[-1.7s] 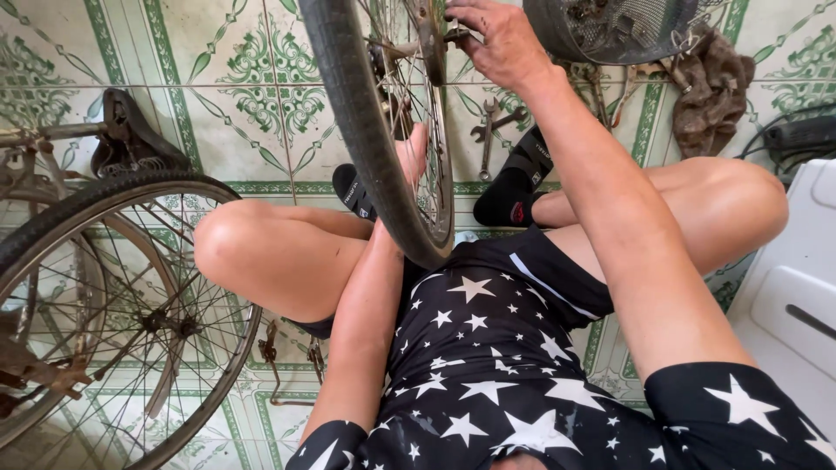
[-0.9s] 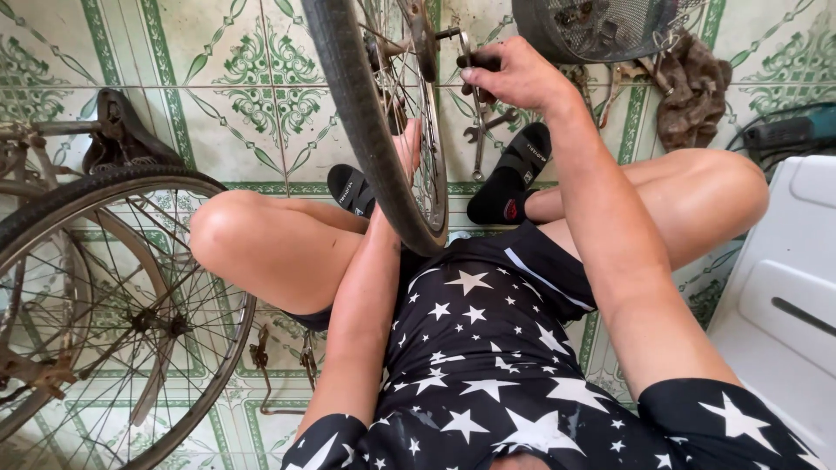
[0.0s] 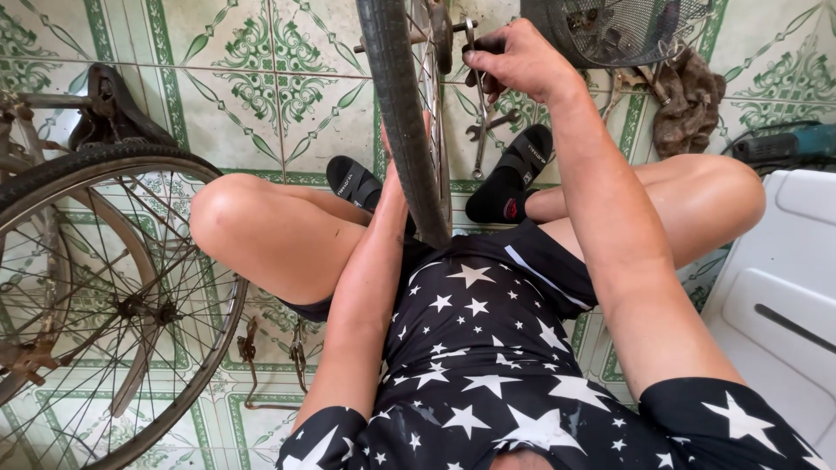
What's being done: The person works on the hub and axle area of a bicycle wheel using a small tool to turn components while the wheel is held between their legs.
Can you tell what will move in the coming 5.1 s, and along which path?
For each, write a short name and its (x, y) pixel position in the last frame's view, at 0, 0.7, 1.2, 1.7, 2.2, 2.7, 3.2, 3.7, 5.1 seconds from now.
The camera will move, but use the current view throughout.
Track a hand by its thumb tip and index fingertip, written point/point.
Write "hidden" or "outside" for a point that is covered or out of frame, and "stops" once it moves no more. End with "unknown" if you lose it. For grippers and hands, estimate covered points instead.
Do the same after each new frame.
bicycle wheel with grey tire: (410, 63) (386, 62) (379, 53) (397, 61) (398, 58) (396, 60) (385, 58) (392, 60) (415, 63)
silver open-end wrench: (477, 72) (471, 23) (476, 68) (474, 72) (468, 68) (466, 44) (476, 57) (487, 72) (482, 70)
black-handled wrench with brass collar: hidden (397, 105) (388, 96) hidden hidden hidden (393, 100) hidden (389, 86)
left hand: (423, 117)/(417, 109) (412, 127)/(413, 117) (403, 120)/(406, 108) (419, 118)/(408, 105) (420, 119)/(410, 105) (419, 118)/(410, 105) (414, 118)/(405, 106) (414, 114)/(406, 103) (421, 105)/(388, 86)
right hand: (467, 58)/(469, 65) (472, 34)/(457, 7) (471, 64)/(473, 49) (468, 65)/(469, 49) (462, 57)/(461, 48) (464, 45)/(463, 35) unknown

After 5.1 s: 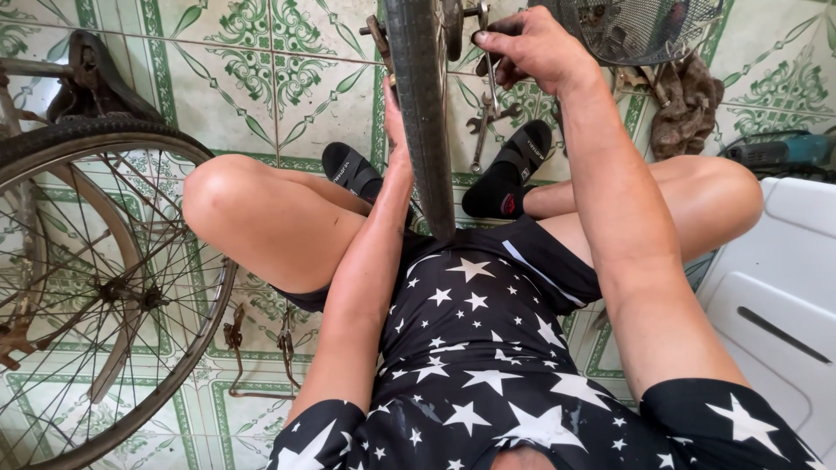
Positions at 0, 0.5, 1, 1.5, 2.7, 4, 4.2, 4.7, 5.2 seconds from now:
bicycle wheel with grey tire: (421, 50) (423, 49) (423, 47) (394, 50) (410, 48) (436, 51) (421, 50) (386, 38) (401, 44)
silver open-end wrench: (490, 60) (490, 67) (488, 55) (479, 8) (493, 63) (499, 60) (485, 38) (471, 4) (501, 67)
black-handled wrench with brass collar: (391, 73) (393, 76) (392, 74) (407, 94) hidden (400, 79) stops
left hand: (423, 95)/(389, 72) (427, 94)/(385, 74) (427, 94)/(387, 73) (418, 105)/(410, 92) (426, 99)/(388, 80) (447, 101)/(385, 76) (427, 95)/(390, 76) (427, 108)/(392, 75) (421, 107)/(396, 86)
right hand: (480, 40)/(479, 43) (480, 48)/(479, 46) (480, 37)/(479, 38) (473, 25)/outside (480, 39)/(482, 48) (487, 39)/(488, 33) (482, 42)/(487, 26) (472, 16)/outside (491, 53)/(496, 41)

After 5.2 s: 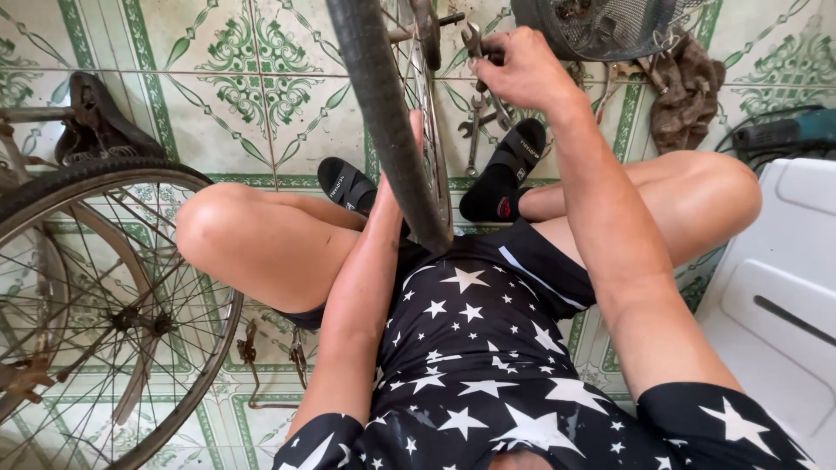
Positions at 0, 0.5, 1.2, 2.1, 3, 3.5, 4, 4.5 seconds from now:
bicycle wheel with grey tire: (389, 57) (407, 59) (422, 58) (389, 48) (404, 59) (421, 54) stops
silver open-end wrench: (487, 73) (486, 66) (482, 61) hidden (485, 56) (484, 52) stops
left hand: (413, 116)/(388, 98) (424, 104)/(374, 88) (434, 107)/(380, 87) (424, 116)/(388, 93) (415, 102)/(379, 89) (434, 108)/(381, 89) (436, 102)/(391, 82) (406, 104)/(389, 85)

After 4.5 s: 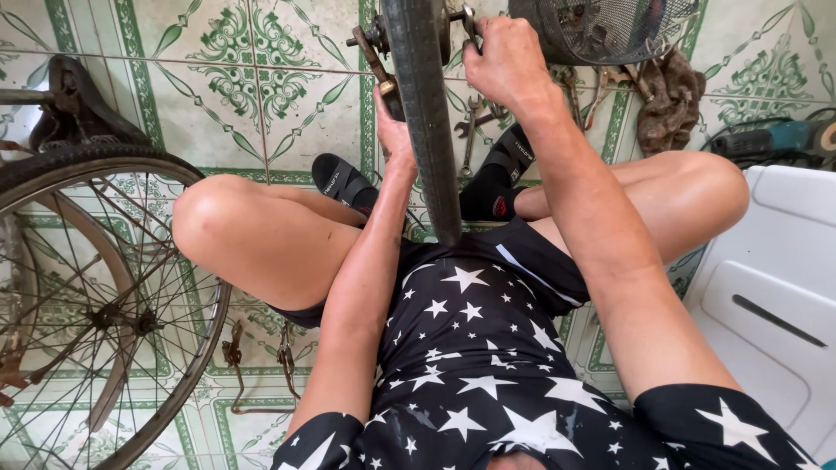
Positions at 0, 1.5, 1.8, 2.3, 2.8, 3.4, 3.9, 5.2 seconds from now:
bicycle wheel with grey tire: (418, 52) (396, 56) (405, 54) (413, 53) (399, 52) (387, 45) (391, 53) (414, 61)
silver open-end wrench: (478, 47) (483, 54) (477, 51) (477, 48) (472, 26) (474, 12) (489, 53) (478, 56)
black-handled wrench with brass collar: (387, 85) (366, 68) (381, 86) (384, 85) hidden hidden hidden (383, 95)
left hand: (400, 100)/(383, 81) (407, 102)/(376, 84) (419, 104)/(369, 86) (427, 109)/(374, 85) (409, 109)/(407, 101) (416, 114)/(401, 97) (411, 111)/(384, 92) (419, 119)/(373, 94)
right hand: (472, 43)/(477, 36) (471, 57)/(474, 33) (468, 54)/(471, 40) (471, 49)/(473, 39) (469, 33)/(465, 11) (468, 15)/outside (479, 53)/(485, 43) (473, 56)/(476, 48)

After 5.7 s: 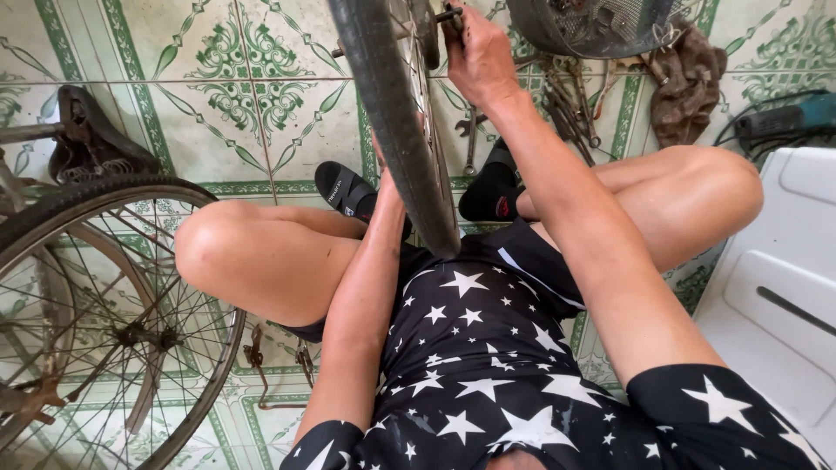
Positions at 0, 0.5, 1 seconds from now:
bicycle wheel with grey tire: (389, 60) (362, 43) (373, 52)
silver open-end wrench: (457, 23) (449, 7) (471, 49)
right hand: (452, 31)/(447, 14) (445, 13)/outside (460, 51)/(466, 30)

